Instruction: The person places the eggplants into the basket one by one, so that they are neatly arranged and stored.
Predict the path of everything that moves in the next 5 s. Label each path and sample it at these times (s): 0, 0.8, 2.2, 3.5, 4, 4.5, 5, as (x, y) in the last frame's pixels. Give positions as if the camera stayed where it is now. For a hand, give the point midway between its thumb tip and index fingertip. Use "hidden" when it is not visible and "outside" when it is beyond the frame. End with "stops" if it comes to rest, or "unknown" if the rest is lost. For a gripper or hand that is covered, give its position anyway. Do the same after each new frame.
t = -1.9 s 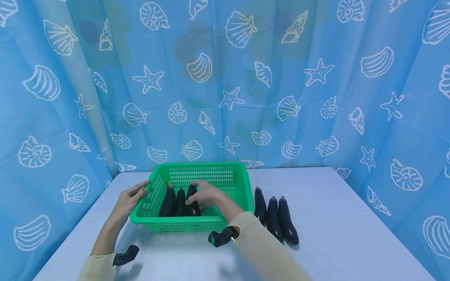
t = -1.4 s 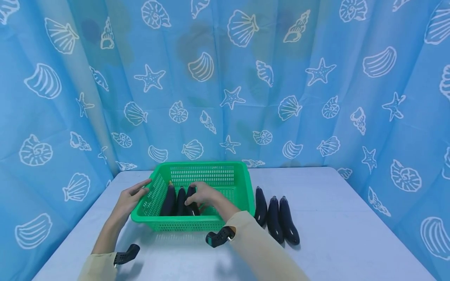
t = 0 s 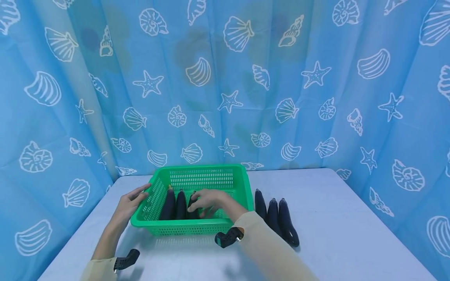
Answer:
right hand: (195, 201) (204, 197) (233, 183) (263, 189) (265, 190) (268, 193) (274, 195)

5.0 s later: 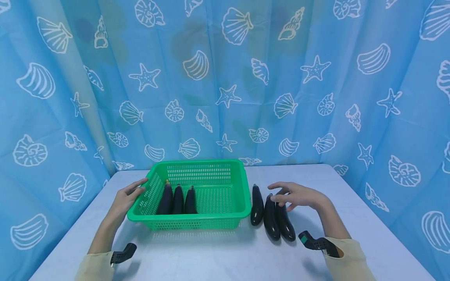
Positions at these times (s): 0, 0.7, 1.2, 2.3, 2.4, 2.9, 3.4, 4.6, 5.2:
right hand: (271, 191) (276, 193) (279, 194) (280, 199) (280, 200) (280, 201) stops

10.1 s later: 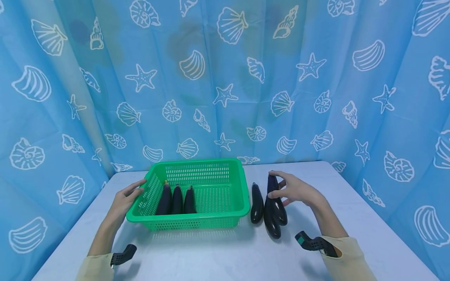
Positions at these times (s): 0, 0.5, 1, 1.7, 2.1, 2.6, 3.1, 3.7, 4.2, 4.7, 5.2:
dark purple eggplant: (276, 200) (270, 198) (266, 197) (259, 196) (256, 196) (254, 196) (249, 194) (240, 189) (233, 189) (226, 187) (220, 186)
right hand: (270, 182) (266, 180) (263, 178) (258, 177) (255, 177) (253, 176) (247, 174) (239, 170) (232, 169) (227, 168) (221, 168)

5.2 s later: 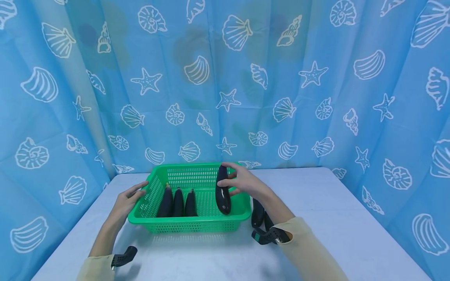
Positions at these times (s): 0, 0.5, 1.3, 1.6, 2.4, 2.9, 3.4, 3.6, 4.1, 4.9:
dark purple eggplant: (222, 190) (216, 193) (206, 198) (205, 199) (199, 201) (200, 202) (200, 205) (200, 205) (204, 205) (204, 205)
right hand: (223, 171) (217, 176) (208, 183) (206, 185) (200, 188) (201, 190) (200, 195) (201, 196) (203, 197) (207, 195)

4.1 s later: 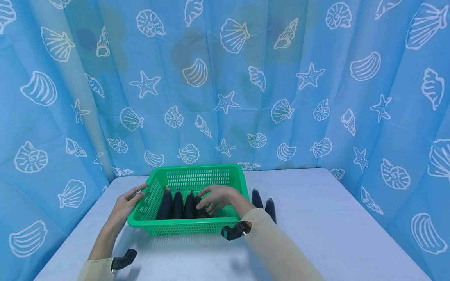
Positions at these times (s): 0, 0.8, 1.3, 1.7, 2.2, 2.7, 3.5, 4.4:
right hand: (202, 199) (207, 196) (212, 192) (216, 191) (220, 189) (227, 187) (237, 186) (254, 187)

